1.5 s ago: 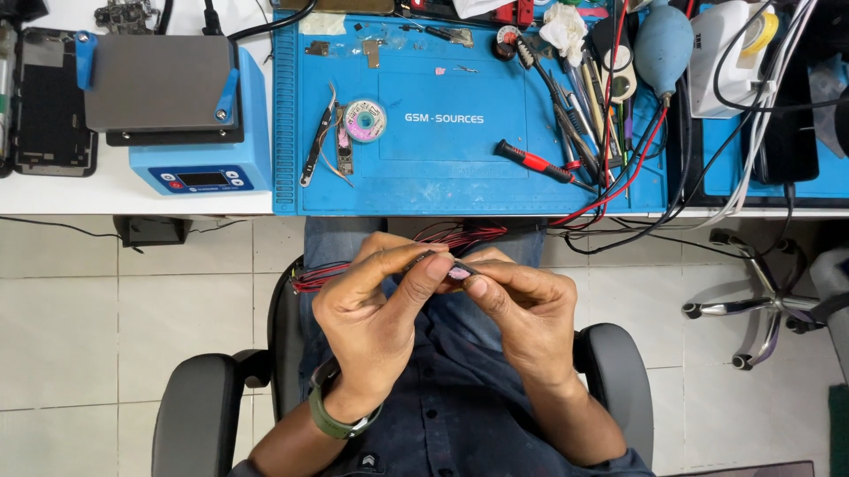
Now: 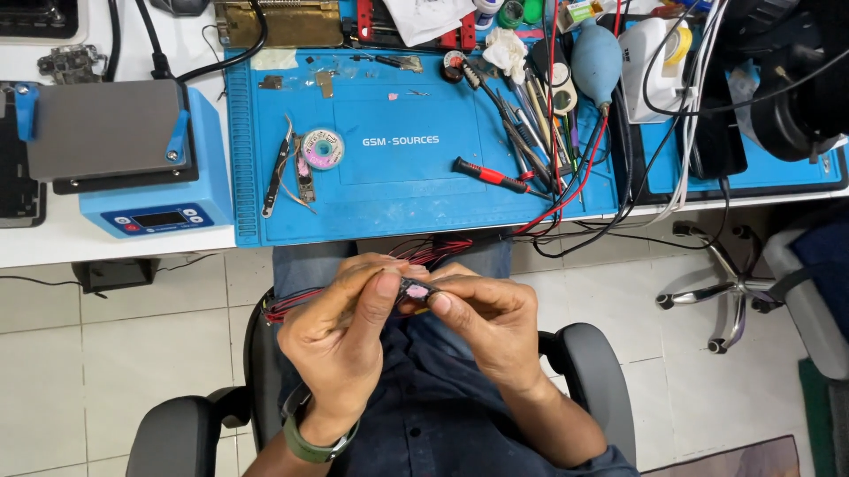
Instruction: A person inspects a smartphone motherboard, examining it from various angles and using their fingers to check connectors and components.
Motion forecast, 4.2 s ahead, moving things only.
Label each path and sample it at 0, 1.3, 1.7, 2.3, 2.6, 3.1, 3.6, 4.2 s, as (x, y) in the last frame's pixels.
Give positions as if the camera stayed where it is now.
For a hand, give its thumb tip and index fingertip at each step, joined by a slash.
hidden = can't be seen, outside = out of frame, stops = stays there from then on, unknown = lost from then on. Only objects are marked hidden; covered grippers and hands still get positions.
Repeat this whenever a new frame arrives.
smartphone motherboard with pink patch: (413, 290) (418, 242) (418, 233) (416, 237) stops
left hand: (392, 276)/(404, 274) (388, 266)/(385, 244) (390, 269)/(387, 244) (388, 271)/(385, 245) (388, 271)/(385, 247) stops
right hand: (432, 301)/(418, 293) (403, 326)/(437, 270) (403, 317)/(432, 270) (402, 314)/(421, 272) (401, 313)/(420, 273) (402, 311)/(417, 271) stops

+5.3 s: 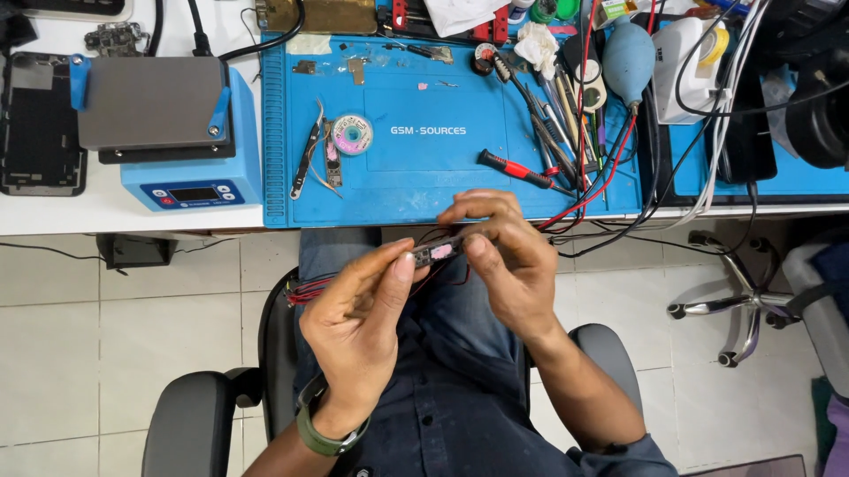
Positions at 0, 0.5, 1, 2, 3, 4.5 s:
smartphone motherboard with pink patch: (439, 252) (406, 268) (406, 270) (414, 267) (429, 264) (433, 268)
left hand: (406, 264)/(404, 244) (425, 256)/(393, 233) (428, 258)/(394, 239) (420, 264)/(396, 242) (404, 263)/(413, 284) (414, 267)/(421, 280)
right hand: (479, 247)/(458, 237) (456, 257)/(445, 270) (451, 256)/(441, 268) (456, 249)/(443, 268) (463, 255)/(437, 262) (457, 256)/(452, 264)

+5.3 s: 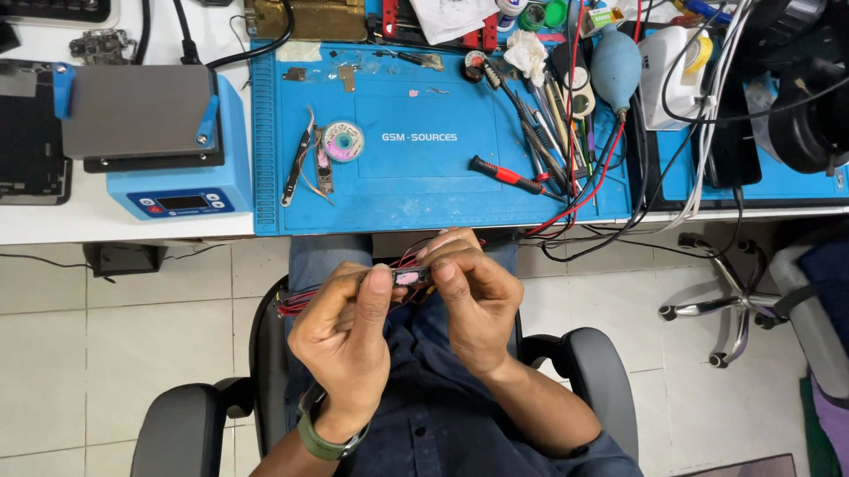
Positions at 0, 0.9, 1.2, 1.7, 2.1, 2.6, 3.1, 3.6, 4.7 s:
smartphone motherboard with pink patch: (407, 277) (405, 274) (410, 275) (413, 275) (399, 268) (386, 256) (383, 260) (383, 261) (390, 272)
left hand: (383, 274)/(395, 294) (373, 276)/(384, 297) (381, 276)/(391, 298) (383, 274)/(394, 276) (374, 268)/(394, 261) (364, 262)/(385, 258) (359, 271)/(376, 268) (362, 272)/(380, 266) (365, 271)/(386, 272)
right hand: (442, 266)/(433, 281) (458, 265)/(426, 269) (448, 265)/(430, 277) (449, 265)/(435, 279) (463, 275)/(459, 231) (396, 328)/(428, 276) (394, 325)/(428, 271) (397, 323)/(428, 266) (470, 269)/(457, 240)

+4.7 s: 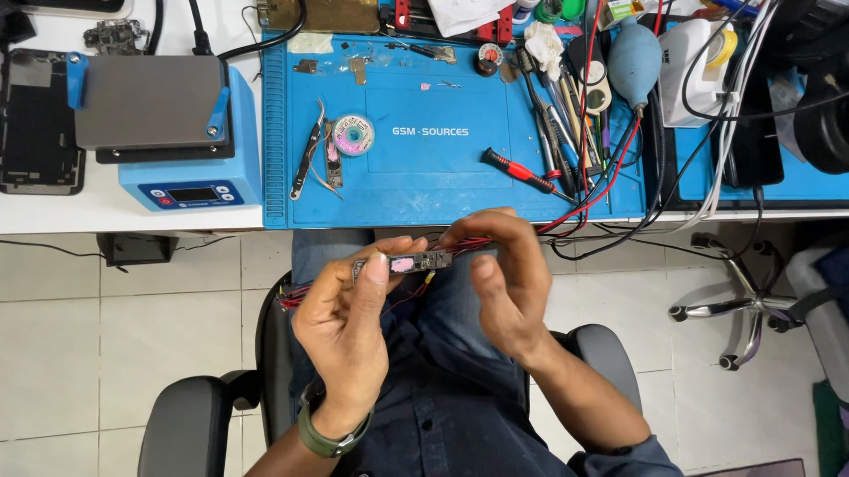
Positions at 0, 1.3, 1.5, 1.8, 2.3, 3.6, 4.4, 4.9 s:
smartphone motherboard with pink patch: (403, 264) (423, 269) (428, 264) (428, 325) (433, 353) (440, 345) (437, 307) (457, 351)
left hand: (379, 262)/(399, 263) (406, 261)/(420, 262) (398, 264)/(413, 264) (414, 321)/(417, 290) (408, 380)/(449, 337) (409, 372)/(464, 330) (430, 321)/(424, 288) (429, 357)/(420, 308)
right hand: (485, 262)/(471, 232) (444, 279)/(430, 265) (453, 271)/(436, 263) (463, 333)/(455, 308) (463, 357)/(459, 329) (466, 350)/(464, 316) (468, 321)/(464, 295) (482, 359)/(488, 330)

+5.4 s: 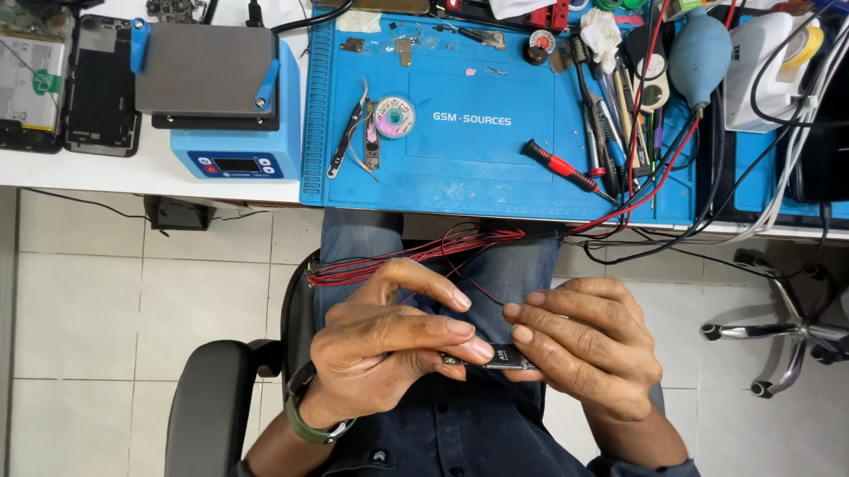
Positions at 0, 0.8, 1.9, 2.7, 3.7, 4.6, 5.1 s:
smartphone motherboard with pink patch: (490, 356) (482, 347) (475, 293) (472, 278) (471, 275) (497, 290) (485, 287)
left hand: (465, 365)/(466, 322) (471, 364)/(447, 296) (466, 281)/(454, 267) (464, 273)/(452, 255) (453, 265)/(444, 287) (483, 291)/(475, 312) (464, 281)/(449, 319)
right hand: (512, 367)/(522, 335) (531, 356)/(531, 343) (493, 315)/(476, 283) (507, 293)/(478, 271) (496, 279)/(487, 284) (526, 274)/(515, 289) (560, 280)/(505, 285)

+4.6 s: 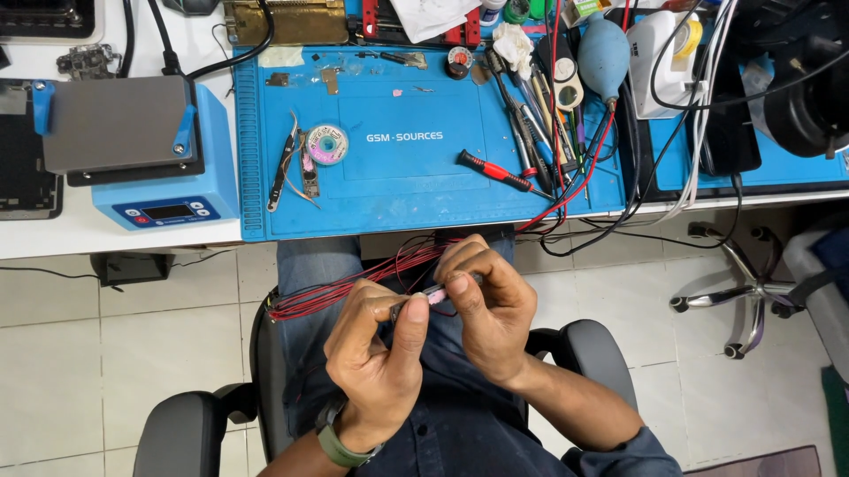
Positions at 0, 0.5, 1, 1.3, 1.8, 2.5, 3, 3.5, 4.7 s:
smartphone motherboard with pink patch: (432, 295) (419, 294) (416, 306) (421, 314) (424, 315) (431, 299) (422, 299) stops
left hand: (417, 299)/(416, 321) (398, 292)/(391, 331) (394, 298)/(384, 342) (392, 304)/(387, 352) (398, 307)/(400, 346) (353, 316)/(394, 308) (410, 292)/(411, 315) (405, 292)/(404, 323) (400, 288)/(404, 316)
right hand: (456, 276)/(452, 292) (485, 278)/(441, 290) (461, 287)/(459, 311) (458, 302)/(459, 315) (453, 304)/(437, 314) (464, 281)/(453, 302) (448, 288)/(439, 303) (451, 286)/(435, 300) (443, 286)/(431, 299)

